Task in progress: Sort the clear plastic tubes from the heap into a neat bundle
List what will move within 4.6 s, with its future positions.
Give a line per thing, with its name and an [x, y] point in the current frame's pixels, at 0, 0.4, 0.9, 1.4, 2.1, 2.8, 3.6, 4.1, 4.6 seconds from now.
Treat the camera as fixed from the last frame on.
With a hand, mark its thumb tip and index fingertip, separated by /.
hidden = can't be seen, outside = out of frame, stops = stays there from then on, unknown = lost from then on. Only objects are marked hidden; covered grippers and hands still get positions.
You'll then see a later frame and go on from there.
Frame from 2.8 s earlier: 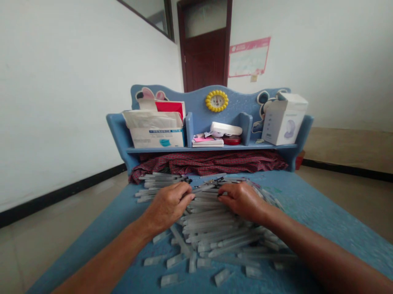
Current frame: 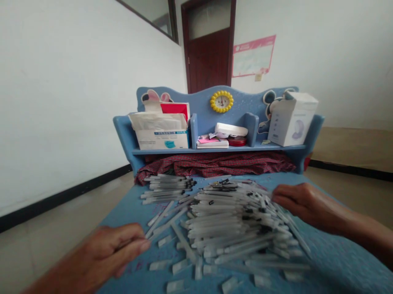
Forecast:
clear plastic pen tube: hidden hidden hidden [173, 194] [197, 194] [222, 202] stops
right hand: [271, 200]/[279, 213] [247, 188]/[251, 193] [241, 184]/[247, 190] [242, 188]/[247, 196] [235, 194]/[238, 202] [231, 207]/[231, 203] [230, 203]/[235, 211] [229, 207]/[230, 207] [232, 208]/[231, 212]

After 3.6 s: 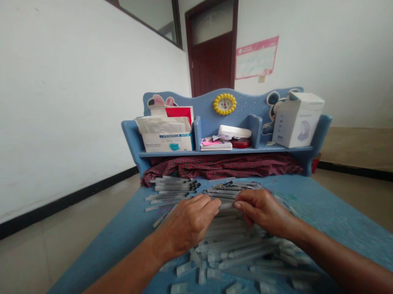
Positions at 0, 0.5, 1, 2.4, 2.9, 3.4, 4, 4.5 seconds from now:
clear plastic pen tube: [225, 206] [225, 205] [224, 206] [221, 200] [223, 224] [179, 219] hidden hidden
left hand: [215, 211]/[219, 212] [215, 212]/[219, 212] [214, 212]/[217, 212] [210, 208]/[212, 205] [211, 233]/[202, 245] [174, 239]/[171, 248] [164, 218]/[164, 223] [160, 207]/[163, 211]
right hand: [234, 205]/[239, 213] [233, 209]/[234, 209] [236, 210]/[235, 214] [241, 205]/[240, 206] [242, 228]/[251, 231] [260, 190]/[262, 196] [239, 187]/[244, 191] [246, 187]/[251, 195]

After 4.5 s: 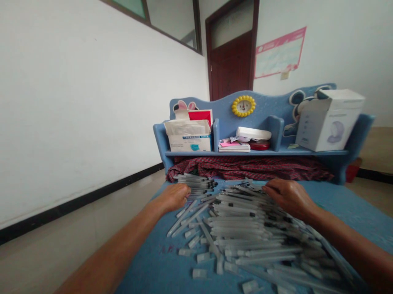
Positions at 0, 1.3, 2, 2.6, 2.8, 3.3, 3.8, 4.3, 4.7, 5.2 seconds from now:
clear plastic pen tube: [193, 194] [239, 202] [241, 205] [240, 200] [241, 200] [239, 200] [240, 201] [241, 202] [239, 201] [235, 197]
left hand: [183, 199]/[184, 202] [229, 207]/[231, 207] [229, 207]/[230, 210] [228, 204]/[229, 209] [228, 205]/[229, 208] [229, 204]/[230, 208] [228, 206]/[229, 209] [228, 206]/[230, 211] [227, 204]/[228, 211] [225, 200]/[226, 207]
right hand: [264, 187]/[269, 196] [254, 198]/[264, 217] [255, 208]/[259, 216] [254, 198]/[262, 211] [253, 204]/[253, 201] [252, 200]/[254, 205] [251, 204]/[253, 204] [252, 207]/[252, 199] [255, 205]/[257, 203] [254, 190]/[253, 193]

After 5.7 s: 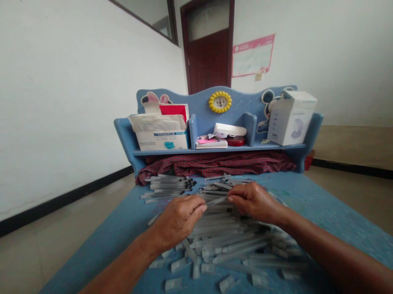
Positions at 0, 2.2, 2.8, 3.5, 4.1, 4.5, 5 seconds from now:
clear plastic pen tube: [216, 202] hidden [176, 215] hidden hidden hidden hidden
clear plastic pen tube: hidden hidden hidden [172, 196] [211, 193] [216, 200] [216, 201]
right hand: [229, 199]/[230, 207] [271, 213]/[280, 222] [236, 189]/[242, 192] [231, 188]/[238, 190] [232, 186]/[237, 199] [228, 189]/[237, 207] [227, 201]/[232, 202]

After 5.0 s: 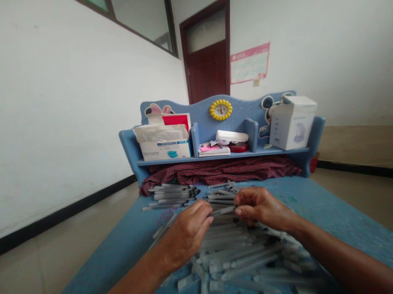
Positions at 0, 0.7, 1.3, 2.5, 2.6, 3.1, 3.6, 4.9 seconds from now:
clear plastic pen tube: [222, 211] [222, 210] [223, 211] [217, 206] [219, 207] [206, 201] [210, 202] [181, 224]
left hand: [210, 218]/[216, 219] [210, 218]/[216, 219] [211, 217]/[217, 219] [207, 213]/[212, 216] [208, 214]/[213, 217] [198, 206]/[201, 209] [201, 208]/[203, 210] [175, 235]/[174, 242]
right hand: [233, 210]/[239, 212] [234, 212]/[234, 203] [233, 208]/[238, 210] [237, 194]/[236, 199] [235, 200]/[234, 207] [245, 189]/[248, 195] [245, 189]/[244, 190] [256, 197]/[262, 204]

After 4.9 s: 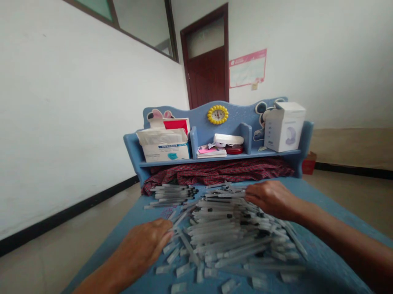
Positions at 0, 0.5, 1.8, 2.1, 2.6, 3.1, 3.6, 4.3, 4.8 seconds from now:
clear plastic pen tube: hidden hidden [202, 197] [220, 210] [220, 212] [220, 211] [219, 211] [219, 211] [221, 213]
left hand: [174, 228]/[174, 235] [173, 231]/[174, 232] [196, 205]/[201, 204] [208, 216]/[216, 212] [208, 218]/[214, 218] [209, 217]/[213, 218] [208, 216]/[213, 218] [209, 217]/[214, 219] [212, 220]/[214, 223]
right hand: [248, 195]/[253, 201] [232, 197]/[238, 197] [233, 206]/[233, 207] [232, 210]/[231, 216] [232, 214]/[233, 218] [231, 213]/[229, 211] [229, 211]/[229, 212] [229, 209]/[230, 215] [233, 214]/[234, 219]

